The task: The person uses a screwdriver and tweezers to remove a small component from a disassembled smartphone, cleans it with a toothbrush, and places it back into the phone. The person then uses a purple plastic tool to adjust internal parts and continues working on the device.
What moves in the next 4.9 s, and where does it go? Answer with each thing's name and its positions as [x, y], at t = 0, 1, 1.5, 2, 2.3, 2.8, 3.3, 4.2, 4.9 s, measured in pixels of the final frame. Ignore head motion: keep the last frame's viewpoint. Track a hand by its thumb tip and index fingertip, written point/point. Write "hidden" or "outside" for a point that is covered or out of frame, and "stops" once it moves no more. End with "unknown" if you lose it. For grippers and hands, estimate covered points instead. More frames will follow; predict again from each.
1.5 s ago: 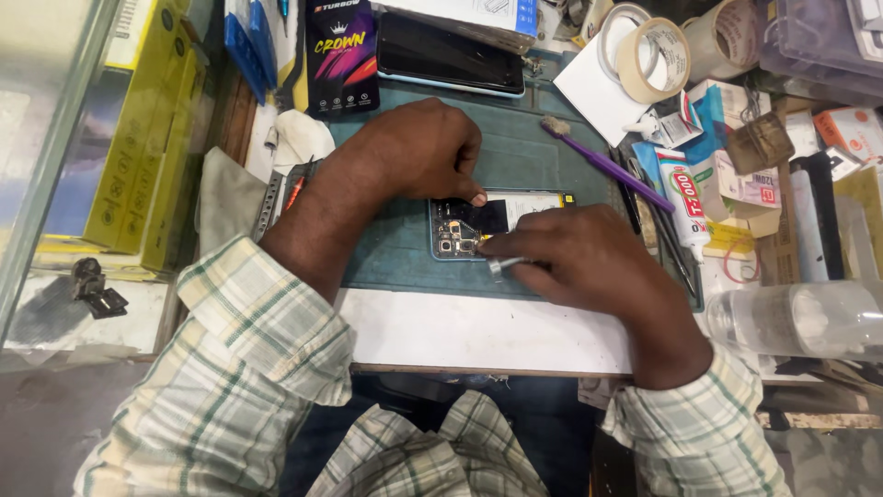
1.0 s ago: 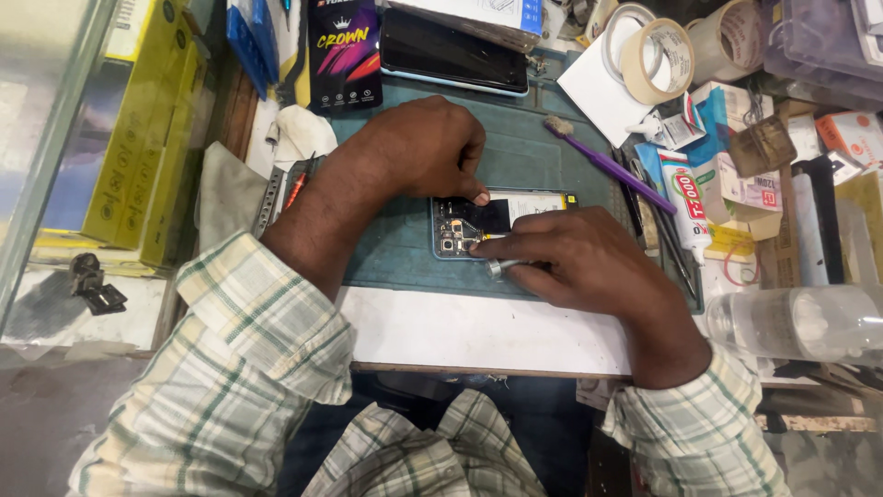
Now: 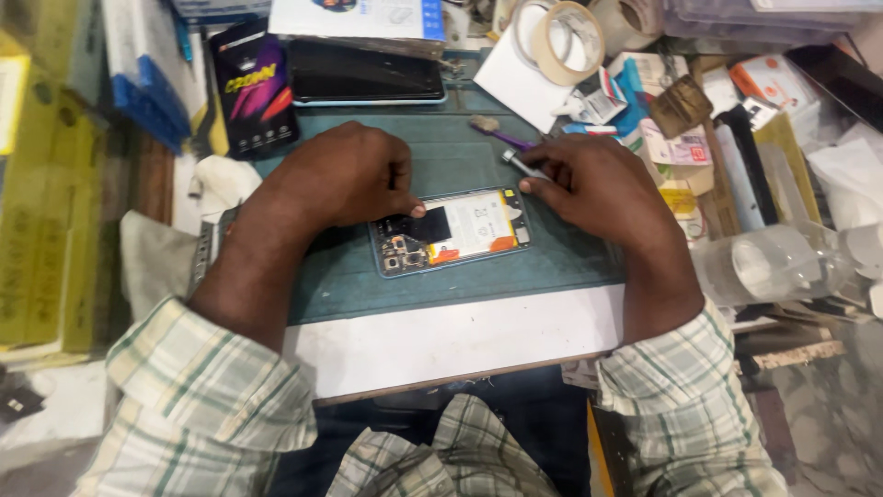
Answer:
silver precision screwdriver: [530, 168] [509, 167] stops
black flat pry tool: [548, 163] [548, 163] [548, 163] [548, 163] [548, 163] [494, 106] [412, 128] [376, 160] [331, 164]
left hand: [416, 217]/[391, 195] [382, 213]/[359, 194] [368, 210]/[345, 188] [339, 188]/[314, 171] [336, 186]/[312, 172] [342, 200]/[325, 180] [361, 201]/[362, 195] [355, 204]/[343, 181] [308, 193]/[297, 184]
right hand: [525, 187]/[531, 160] [577, 156]/[571, 147] [540, 158]/[553, 155] [529, 153]/[524, 134] [532, 152]/[535, 139] [577, 78]/[571, 72] [466, 136]/[452, 103] [466, 137]/[446, 151] [388, 192]/[380, 186]

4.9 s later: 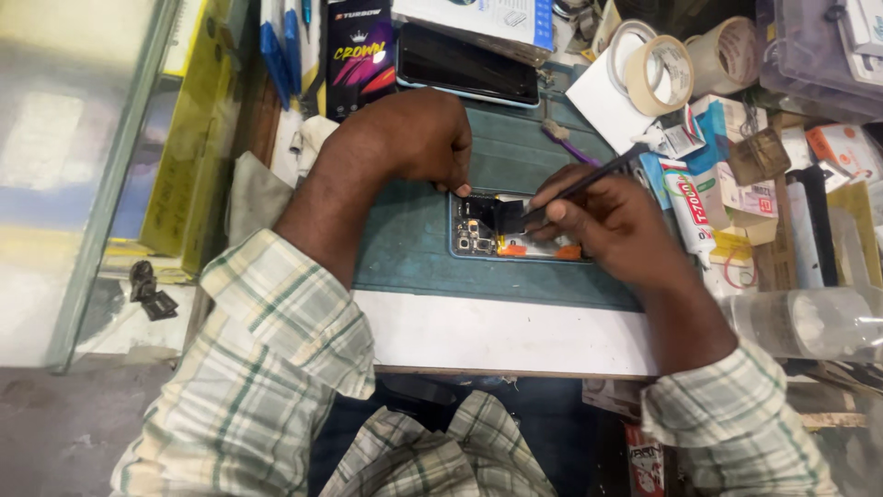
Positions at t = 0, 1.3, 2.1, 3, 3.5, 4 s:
black flat pry tool: [579, 184] [517, 176] [516, 176] [522, 174] [518, 231] [514, 241]
right hand: [551, 211]/[539, 202] [504, 191]/[499, 194] [501, 186]/[498, 194] [507, 185]/[502, 191] [506, 250]/[498, 233] [508, 259]/[494, 239]

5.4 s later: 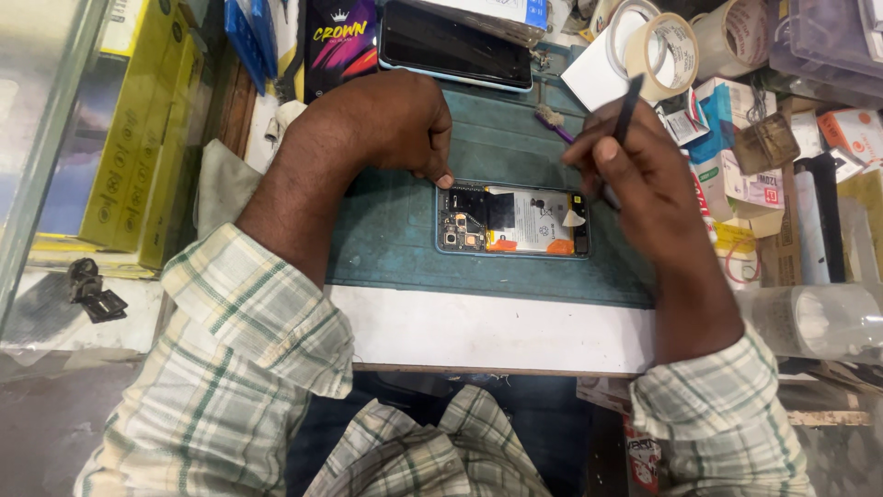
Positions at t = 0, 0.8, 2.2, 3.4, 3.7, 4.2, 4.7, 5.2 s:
black flat pry tool: [621, 124] [528, 292] [530, 231] [591, 188] stops
tiny metallic phone component: hidden hidden [483, 214] [525, 185] [534, 178] [542, 168] stops
left hand: [441, 187]/[429, 170] [442, 189]/[425, 165] [443, 185]/[427, 166] [511, 189]/[507, 173] [527, 182]/[516, 174] [529, 173]/[525, 168] [527, 172]/[529, 162] [534, 174]/[532, 162]
right hand: [604, 147]/[576, 162] [489, 273]/[502, 265] [490, 233]/[491, 209] [545, 187]/[556, 173] [548, 182]/[559, 170] [546, 179]/[553, 163] [551, 175]/[562, 159] [550, 171]/[559, 155]

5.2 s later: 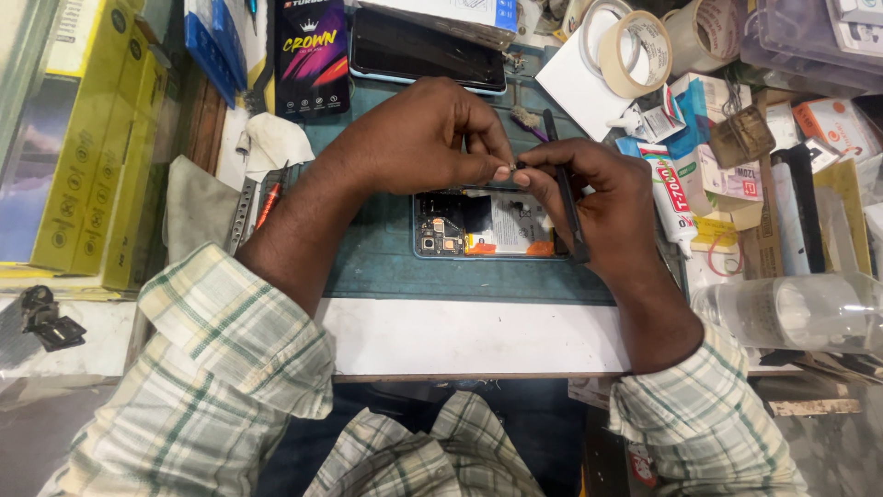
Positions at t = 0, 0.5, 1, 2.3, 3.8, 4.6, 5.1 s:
black flat pry tool: [566, 188] [570, 193] [565, 191] [550, 198] [546, 200] [592, 167] [622, 172]
tiny metallic phone component: [513, 167] [516, 164] [514, 173] [502, 187] [497, 190] [489, 177] [505, 171]
left hand: [504, 179]/[502, 167] [507, 176]/[503, 166] [502, 182]/[496, 170] [493, 196]/[486, 190] [489, 195]/[484, 193] [477, 182]/[479, 176] [490, 175]/[490, 172]
right hand: [521, 175]/[529, 158] [524, 171]/[526, 167] [518, 179]/[523, 161] [508, 194]/[511, 176] [501, 200]/[512, 181] [543, 163]/[531, 138] [553, 173]/[556, 157]

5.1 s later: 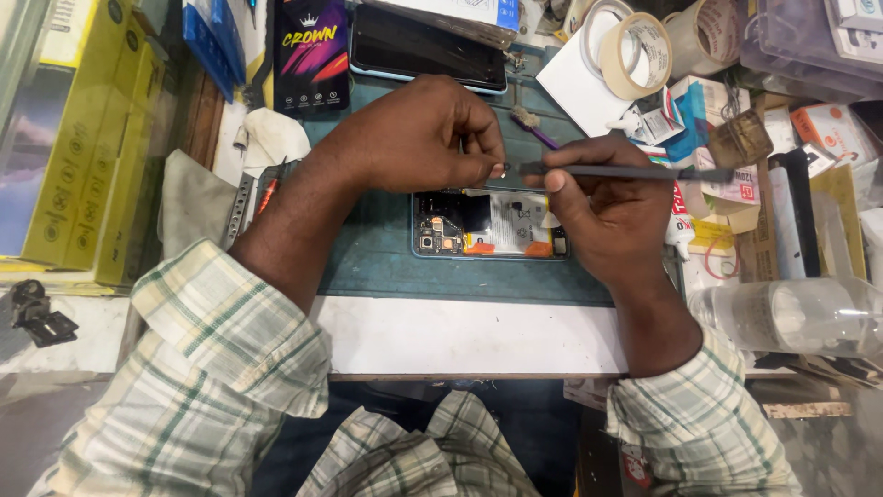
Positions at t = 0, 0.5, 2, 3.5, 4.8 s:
black flat pry tool: [621, 173] [614, 175] [602, 182] [572, 198] [561, 206]
right hand: [551, 172]/[555, 156] [547, 175]/[552, 160] [531, 185]/[534, 173] [520, 189]/[522, 164] [511, 192]/[511, 170]

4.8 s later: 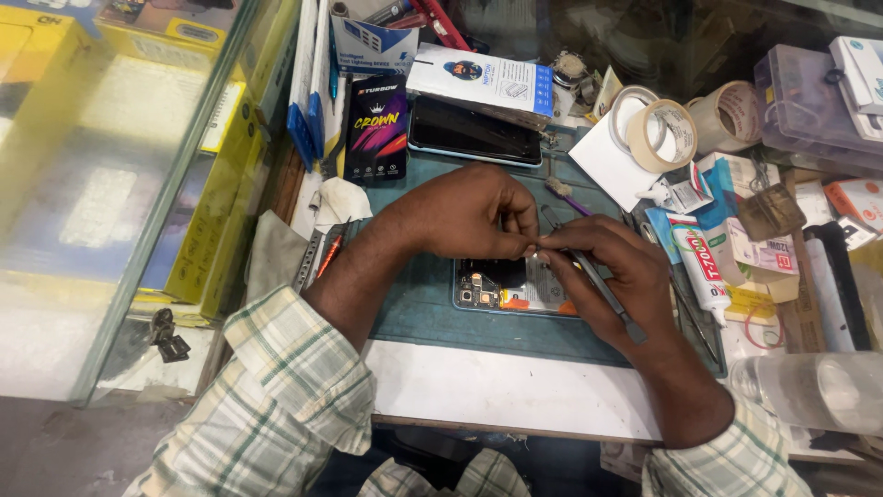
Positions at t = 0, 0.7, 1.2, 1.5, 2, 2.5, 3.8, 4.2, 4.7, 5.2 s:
black flat pry tool: [593, 273] [595, 284] [573, 288] [572, 288] [572, 289] [572, 294] [563, 300] stops
tiny metallic phone component: [534, 250] [532, 253] [476, 280] [476, 285] [476, 289] hidden hidden hidden hidden hidden
left hand: [526, 255]/[522, 247] [521, 259]/[518, 250] [464, 270]/[464, 260] [466, 280]/[464, 270] [467, 292]/[462, 277] [483, 280]/[494, 275] [471, 284]/[481, 279] [479, 286]/[477, 275] [475, 284]/[476, 272] [484, 279]/[488, 263]
right hand: [547, 258]/[546, 239] [546, 260]/[545, 244] [533, 276]/[529, 258] [533, 276]/[529, 259] [530, 277]/[528, 262] stops

